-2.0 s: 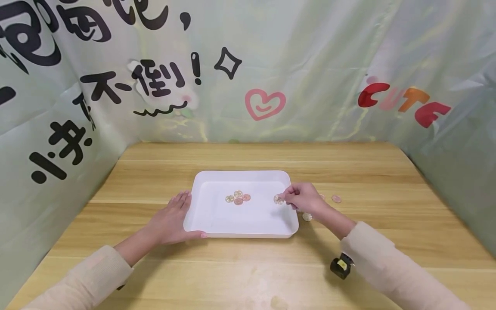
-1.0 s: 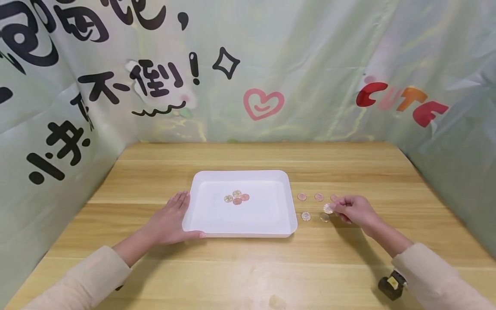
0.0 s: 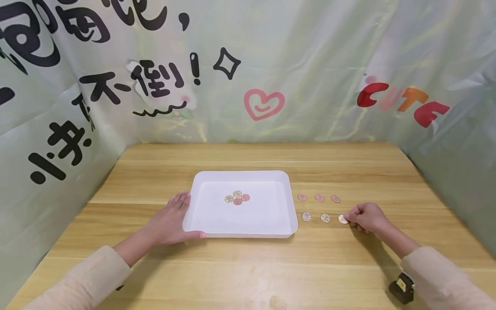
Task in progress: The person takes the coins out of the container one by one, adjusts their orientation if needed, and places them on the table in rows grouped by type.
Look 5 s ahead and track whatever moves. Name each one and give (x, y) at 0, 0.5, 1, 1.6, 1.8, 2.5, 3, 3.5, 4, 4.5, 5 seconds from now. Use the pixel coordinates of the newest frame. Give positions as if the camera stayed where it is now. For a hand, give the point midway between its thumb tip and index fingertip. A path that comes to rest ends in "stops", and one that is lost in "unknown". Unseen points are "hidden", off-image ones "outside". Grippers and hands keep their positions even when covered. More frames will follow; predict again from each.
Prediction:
copper coin: (246, 197) (246, 197) (246, 197) (246, 197) (246, 197) (246, 197) (245, 198) (246, 199) (247, 199) (249, 197) (263, 190)
right hand: (354, 221) (345, 206) (307, 190) (265, 186) (257, 187) (248, 197) (249, 199) (251, 199) (252, 199) (257, 196) (270, 191)

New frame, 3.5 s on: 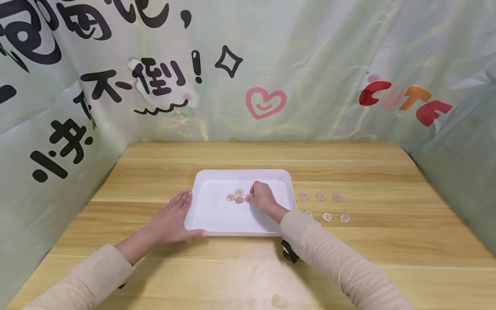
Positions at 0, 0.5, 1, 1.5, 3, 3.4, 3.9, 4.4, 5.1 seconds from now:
copper coin: (248, 197) (249, 198) (251, 196) (265, 189) (344, 192) (352, 196) stops
right hand: (253, 198) (253, 198) (258, 195) (272, 190) (352, 195) (359, 199) (361, 201) (358, 198) (325, 189)

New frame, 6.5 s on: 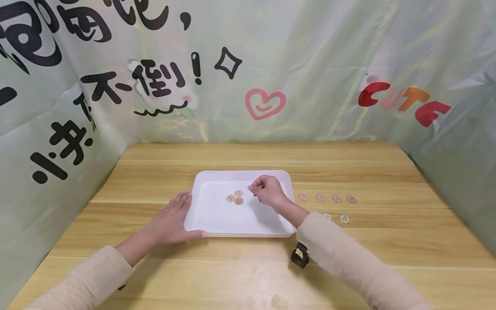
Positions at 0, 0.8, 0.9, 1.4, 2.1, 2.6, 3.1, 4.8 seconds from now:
gold coin: (230, 198) (230, 198) (230, 198) (230, 200) (231, 201) (234, 197) (248, 194) (322, 204)
right hand: (254, 190) (233, 197) (233, 198) (234, 199) (236, 201) (241, 197) (255, 194) (331, 207)

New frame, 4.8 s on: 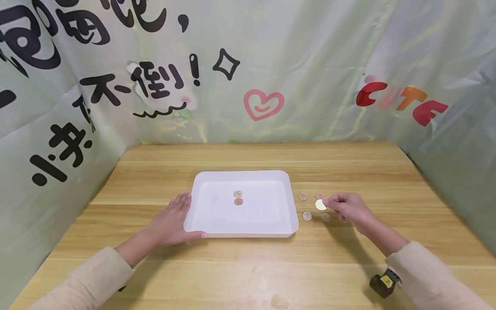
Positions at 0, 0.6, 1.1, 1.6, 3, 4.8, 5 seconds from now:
gold coin: (321, 204) (355, 212) (361, 217) stops
right hand: (330, 207) (364, 216) (372, 220) (372, 221) (298, 189) (243, 202) (243, 202)

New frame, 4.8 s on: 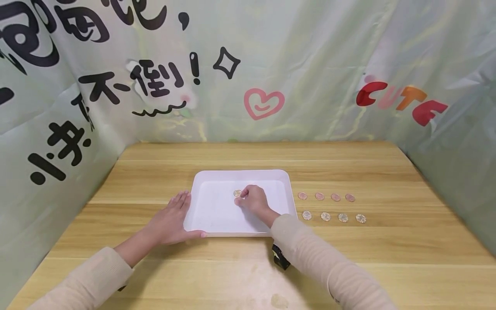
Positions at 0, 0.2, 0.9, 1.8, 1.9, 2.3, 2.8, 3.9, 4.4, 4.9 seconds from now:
copper coin: (238, 201) (239, 202) (244, 200) (275, 183) (280, 183) (297, 183) (326, 185) (366, 197) stops
right hand: (243, 201) (243, 202) (250, 199) (284, 184) (288, 184) (306, 185) (335, 186) (375, 200) (376, 202) (369, 189)

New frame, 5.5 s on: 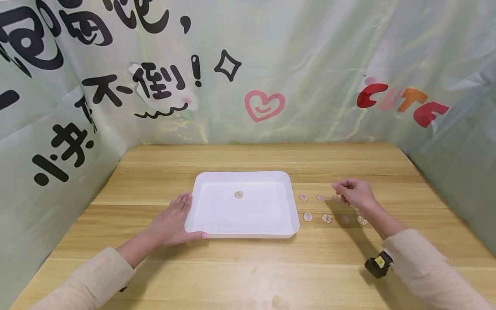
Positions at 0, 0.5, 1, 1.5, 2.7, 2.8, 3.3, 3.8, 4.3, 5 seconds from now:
gold coin: (239, 195) (239, 195) (239, 195) (239, 195) (238, 195) (238, 195) (238, 197) (240, 196) (246, 193) (272, 189)
right hand: (339, 187) (309, 186) (273, 186) (251, 185) (242, 195) (242, 196) (242, 198) (246, 197) (254, 194) (280, 190)

